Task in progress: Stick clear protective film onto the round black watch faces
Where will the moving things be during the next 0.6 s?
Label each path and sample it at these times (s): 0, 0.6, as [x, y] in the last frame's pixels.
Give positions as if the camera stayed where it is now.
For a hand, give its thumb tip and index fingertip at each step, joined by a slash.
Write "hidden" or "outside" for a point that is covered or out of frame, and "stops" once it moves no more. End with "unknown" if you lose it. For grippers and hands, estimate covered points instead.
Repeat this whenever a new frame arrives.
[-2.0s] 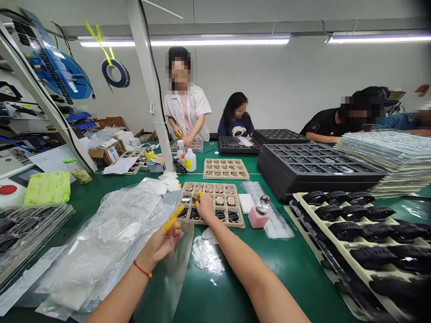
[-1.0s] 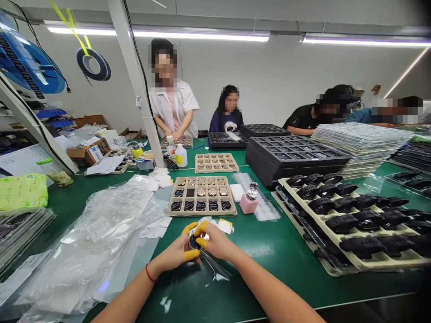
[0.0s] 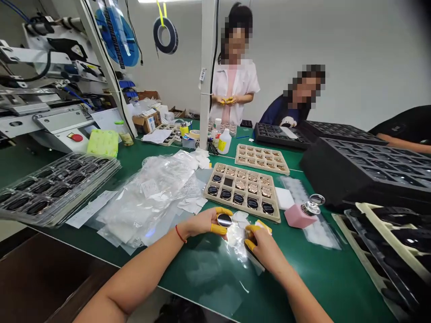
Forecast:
small white wipe: [248, 235] [244, 217]
right hand: [249, 238]/[245, 231] [243, 221]/[242, 220]

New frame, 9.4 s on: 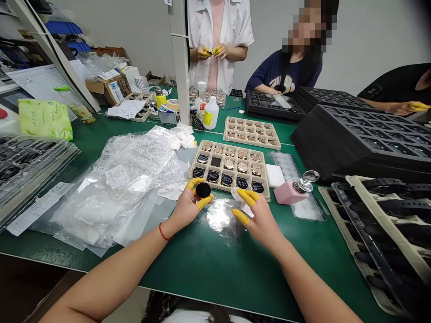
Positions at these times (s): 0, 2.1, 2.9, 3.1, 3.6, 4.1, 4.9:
round black watch face: [203, 190] outside [197, 173] [186, 171] [197, 183] [210, 196] [203, 187]
clear protective film sheet: [220, 220] hidden [228, 183] [226, 182] [223, 230] [221, 231] [208, 233]
left hand: [213, 197]/[205, 182] outside [210, 184]/[197, 163] [198, 178]/[185, 162] [207, 191]/[203, 175] [216, 206]/[215, 188] [210, 196]/[205, 181]
right hand: [234, 209]/[235, 193] [180, 135]/[185, 127] [273, 188]/[266, 182] [279, 190]/[272, 183] [204, 257]/[209, 259] [194, 263]/[192, 261] [246, 194]/[243, 186]

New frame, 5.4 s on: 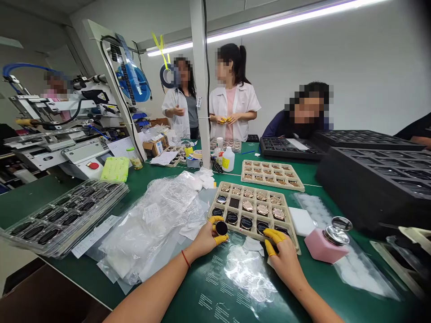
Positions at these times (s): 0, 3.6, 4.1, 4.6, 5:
left hand: [229, 239]/[224, 222] [228, 250]/[223, 222] [227, 247]/[223, 222] [227, 242]/[222, 221] [228, 242]/[222, 221]

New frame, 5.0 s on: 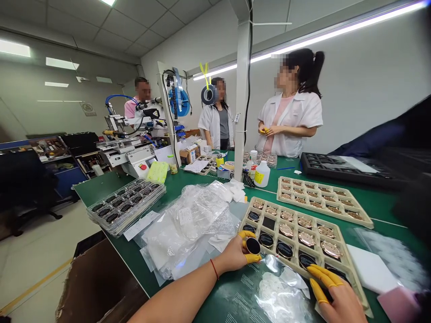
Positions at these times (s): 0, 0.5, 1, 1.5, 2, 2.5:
right hand: [320, 293]/[323, 301] [322, 296]/[326, 305] [322, 295]/[326, 305] [323, 296]/[324, 303] [315, 283]/[308, 269] [315, 284]/[308, 270]

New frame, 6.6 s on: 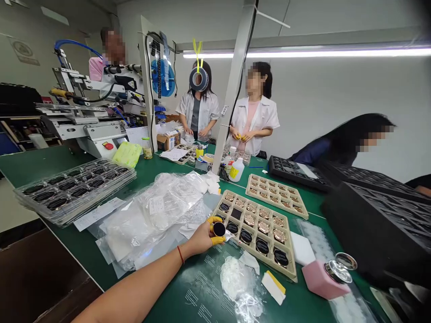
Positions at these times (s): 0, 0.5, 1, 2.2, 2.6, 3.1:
round black watch face: [219, 229] [219, 227] [222, 226] [226, 234] [233, 248] [241, 270]
left hand: [227, 242]/[222, 223] [227, 238]/[222, 221] [230, 238]/[222, 218] [234, 243]/[229, 229] [240, 261]/[237, 241] [248, 288]/[249, 263]

